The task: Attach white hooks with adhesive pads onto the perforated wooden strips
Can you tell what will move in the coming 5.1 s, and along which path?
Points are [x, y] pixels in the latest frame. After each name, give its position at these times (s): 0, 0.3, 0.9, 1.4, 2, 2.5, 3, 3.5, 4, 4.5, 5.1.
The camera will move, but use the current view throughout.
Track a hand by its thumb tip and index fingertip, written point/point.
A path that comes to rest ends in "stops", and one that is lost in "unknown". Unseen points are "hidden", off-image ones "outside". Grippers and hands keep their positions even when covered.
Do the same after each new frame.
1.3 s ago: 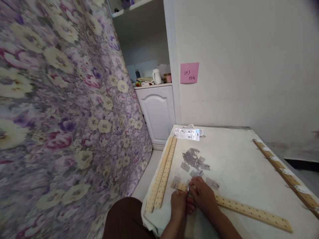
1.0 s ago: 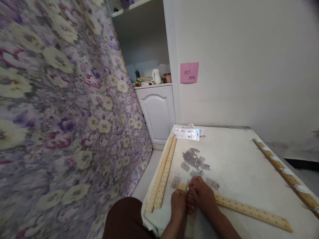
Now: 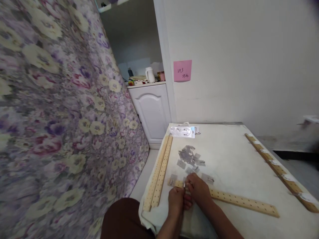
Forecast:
perforated wooden strip: [222, 196] [222, 196] [222, 196] [222, 196] [216, 195] [213, 192] stops
hook with clear adhesive pad: [185, 185] [185, 185] [184, 185] [185, 185] [181, 175] stops
hook with clear adhesive pad: [208, 179] [208, 179] [208, 179] [208, 179] [208, 179] [208, 179] [208, 179] [207, 177] [205, 182] [197, 188] [191, 180]
left hand: [185, 188]/[187, 195] [183, 187]/[186, 194] [185, 188]/[187, 195] [184, 187]/[185, 194] [186, 191]/[186, 198] [186, 193]/[186, 197] [187, 192]/[186, 197] [188, 193]/[186, 197] [193, 191]/[191, 196] stops
right hand: [190, 183]/[188, 186] [191, 184]/[187, 180] [188, 183]/[187, 185] [196, 184]/[191, 180] [227, 201]/[223, 196] [221, 199]/[219, 195] [220, 203]/[217, 197] [214, 180]/[213, 181] [213, 182]/[211, 183] [206, 189]/[202, 188] [197, 180]/[192, 178]

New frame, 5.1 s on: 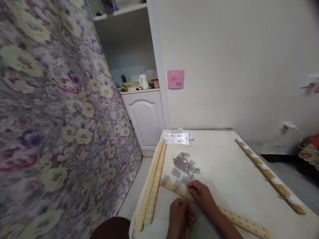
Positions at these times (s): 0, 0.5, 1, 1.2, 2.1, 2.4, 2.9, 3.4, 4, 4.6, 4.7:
hook with clear adhesive pad: [187, 191] [192, 198] [193, 199] [192, 199] [191, 192] stops
left hand: [188, 201]/[188, 206] [186, 196]/[186, 204] [196, 200]/[194, 207] [193, 199]/[192, 208] [189, 196]/[189, 202] stops
right hand: [193, 190]/[188, 187] [200, 199]/[198, 200] [197, 201]/[198, 204] [202, 196]/[201, 195] [195, 190]/[193, 188] stops

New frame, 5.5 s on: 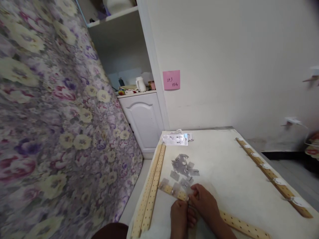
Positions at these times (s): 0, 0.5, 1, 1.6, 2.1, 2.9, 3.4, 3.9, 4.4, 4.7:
hook with clear adhesive pad: [183, 183] [183, 183] [183, 183] [183, 183] [183, 182] [184, 185] [189, 175] [199, 190] [206, 214] [202, 216]
left hand: [187, 200]/[189, 207] [187, 199]/[190, 206] [187, 200]/[189, 206] [186, 201]/[187, 208] [188, 201]/[188, 209] [187, 198]/[187, 209] [188, 202]/[188, 209] [195, 199]/[201, 206] [200, 205]/[199, 207] [197, 210]/[193, 206]
right hand: [194, 196]/[192, 191] [194, 196]/[192, 191] [193, 196]/[192, 191] [204, 195]/[202, 196] [187, 182]/[185, 179] [188, 180]/[187, 184] [195, 173]/[194, 176] [204, 189]/[207, 193] [212, 211]/[211, 211] [213, 208]/[208, 209]

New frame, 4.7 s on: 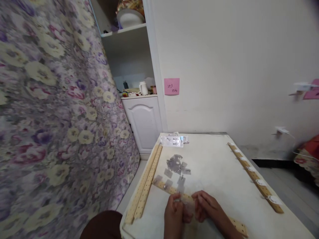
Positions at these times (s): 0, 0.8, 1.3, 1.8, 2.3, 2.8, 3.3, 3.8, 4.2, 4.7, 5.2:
hook with clear adhesive pad: [187, 206] [191, 211] [194, 201] [196, 199] [195, 199] [195, 199] [194, 199] [194, 199] [194, 200] [195, 197] [196, 197]
left hand: [184, 201]/[181, 198] [188, 210]/[185, 210] [191, 205]/[191, 209] [194, 203]/[194, 207] [194, 201]/[196, 208] [192, 203]/[195, 208] [192, 202]/[195, 208] [192, 202]/[195, 208] [193, 201]/[196, 208] [193, 199]/[195, 208] [190, 200]/[190, 207]
right hand: [197, 199]/[194, 201] [194, 212]/[194, 209] [199, 199]/[192, 191] [198, 197]/[192, 189] [199, 196]/[193, 190] [198, 195]/[192, 190] [197, 197]/[193, 190] [198, 199]/[193, 190] [198, 200]/[193, 188] [199, 196]/[196, 187] [209, 195]/[205, 192]

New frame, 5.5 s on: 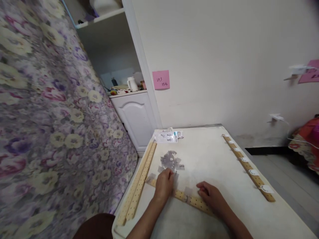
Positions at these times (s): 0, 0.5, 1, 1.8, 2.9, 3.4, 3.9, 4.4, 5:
hook with clear adhesive pad: [175, 175] [176, 171] [176, 170] [200, 190] [205, 204] stops
left hand: [171, 175]/[173, 178] [173, 169]/[176, 170] [175, 168]/[177, 171] [203, 201]/[206, 205] [203, 205]/[204, 215] [205, 207]/[205, 214] [205, 204]/[206, 215] [204, 202]/[207, 216] [205, 206]/[208, 216]
right hand: [201, 192]/[197, 189] [201, 191]/[197, 188] [200, 190]/[198, 188] [200, 190]/[200, 191] [206, 196]/[204, 197] [207, 195]/[205, 197] [207, 196]/[203, 194] [206, 200]/[202, 195] [206, 203]/[203, 195]

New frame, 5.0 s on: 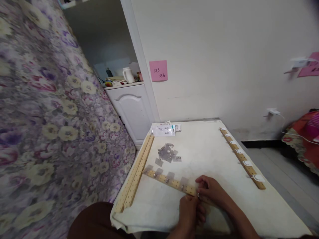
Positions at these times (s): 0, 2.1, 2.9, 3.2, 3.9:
hook with clear adhesive pad: [159, 162] [157, 161] [197, 184] [207, 185] [222, 201]
left hand: [199, 194]/[201, 203] [155, 162]/[157, 165] [196, 194]/[196, 205] [195, 188]/[195, 190] [221, 204]/[217, 209]
right hand: [200, 191]/[197, 184] [203, 184]/[202, 183] [202, 187]/[198, 183] [210, 180]/[206, 179] [222, 193]/[216, 191]

